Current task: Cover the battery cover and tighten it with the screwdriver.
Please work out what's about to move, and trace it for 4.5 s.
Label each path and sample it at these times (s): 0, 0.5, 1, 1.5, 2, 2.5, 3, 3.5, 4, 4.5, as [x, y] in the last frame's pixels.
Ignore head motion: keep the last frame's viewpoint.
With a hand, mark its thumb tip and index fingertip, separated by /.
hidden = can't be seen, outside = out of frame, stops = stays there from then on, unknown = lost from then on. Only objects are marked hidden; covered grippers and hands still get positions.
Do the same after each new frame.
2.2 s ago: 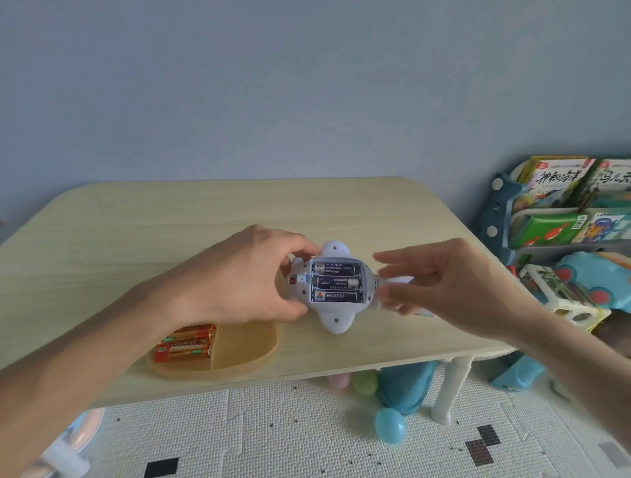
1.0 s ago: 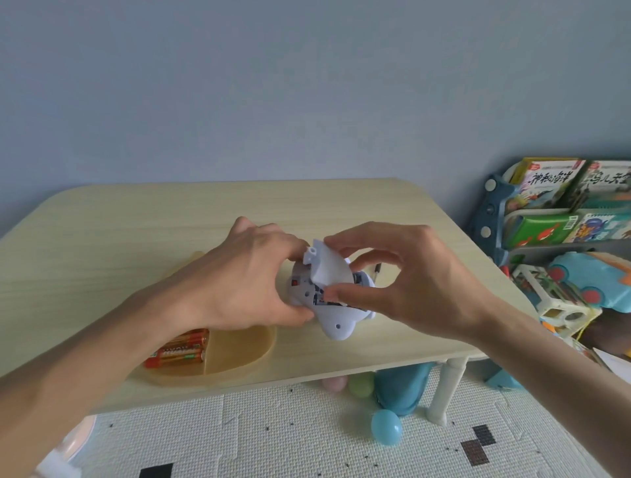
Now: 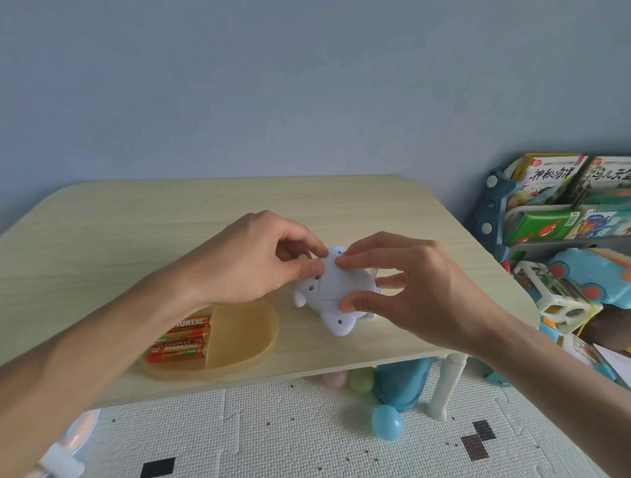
pale blue dolphin toy: [333, 292] [333, 289] [335, 289] [336, 292] [337, 294] [334, 292] [331, 291] [330, 286] [331, 287] [353, 299]
pale blue battery cover: [341, 281] [342, 282] [345, 283] [344, 286] [347, 288] [346, 287] [344, 287] [342, 284] [342, 284] [360, 290]
small black screwdriver: [378, 264] [378, 264] [396, 259] [387, 259] [371, 262] [361, 260] [355, 263] [353, 265] [353, 266] [418, 255]
left hand: [323, 266]/[329, 256] [318, 313]/[328, 251] [322, 311]/[329, 249] [320, 313]/[327, 251] [326, 313]/[334, 250] [321, 308]/[333, 263] [320, 306]/[326, 267] [321, 306]/[323, 263] [318, 304]/[321, 266] [346, 326]/[330, 277]
right hand: [345, 301]/[338, 263] [398, 246]/[372, 237] [408, 256]/[403, 257] [408, 256]/[391, 248] [389, 261]/[374, 253] [365, 235]/[386, 268] [373, 240]/[390, 280] [371, 248]/[382, 285] [371, 250]/[381, 286] [434, 252]/[429, 258]

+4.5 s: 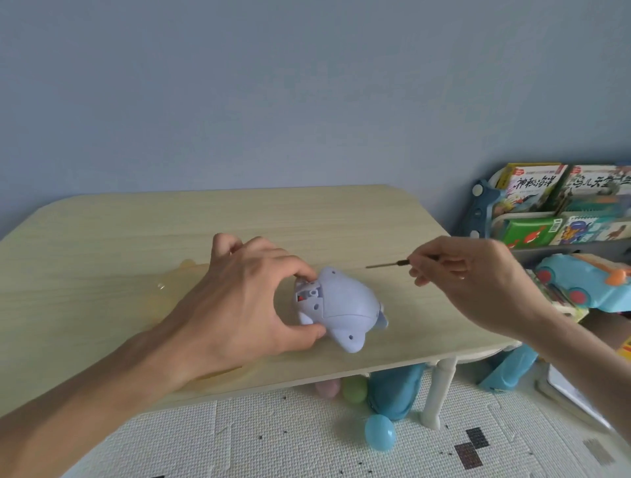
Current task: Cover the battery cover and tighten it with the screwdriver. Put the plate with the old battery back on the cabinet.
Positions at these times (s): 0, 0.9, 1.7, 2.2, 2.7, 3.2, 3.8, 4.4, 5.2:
small black screwdriver: [402, 263] [399, 295] [399, 295] [399, 295] [399, 295] [399, 295] [397, 289] outside hidden
yellow bear-face plastic box: [182, 296] [182, 296] [138, 314] [81, 337] [125, 332] [165, 330] [203, 318] hidden hidden
left hand: [332, 335]/[317, 286] [191, 265]/[195, 239] [147, 281]/[160, 250] [134, 304]/[146, 290] [179, 359]/[191, 288] [202, 378]/[214, 280] [212, 361]/[219, 287] outside unknown
right hand: [419, 260]/[414, 266] [348, 244]/[343, 238] [231, 265]/[238, 247] [198, 310]/[213, 277] [208, 355]/[210, 280] [353, 270]/[351, 243] [404, 291]/[406, 297] outside unknown

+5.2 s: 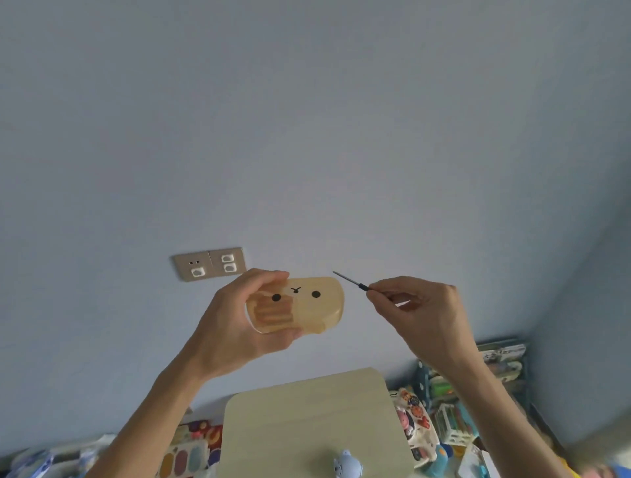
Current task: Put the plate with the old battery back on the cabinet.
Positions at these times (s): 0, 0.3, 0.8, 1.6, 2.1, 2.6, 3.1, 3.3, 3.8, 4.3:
small black screwdriver: [362, 286] [483, 300] outside hidden hidden hidden outside outside outside outside
yellow bear-face plastic box: [296, 305] [395, 301] outside outside hidden hidden outside outside outside outside
left hand: [299, 335]/[290, 278] [389, 328]/[393, 269] outside outside unknown
right hand: [377, 296]/[374, 293] [493, 316]/[492, 308] outside unknown

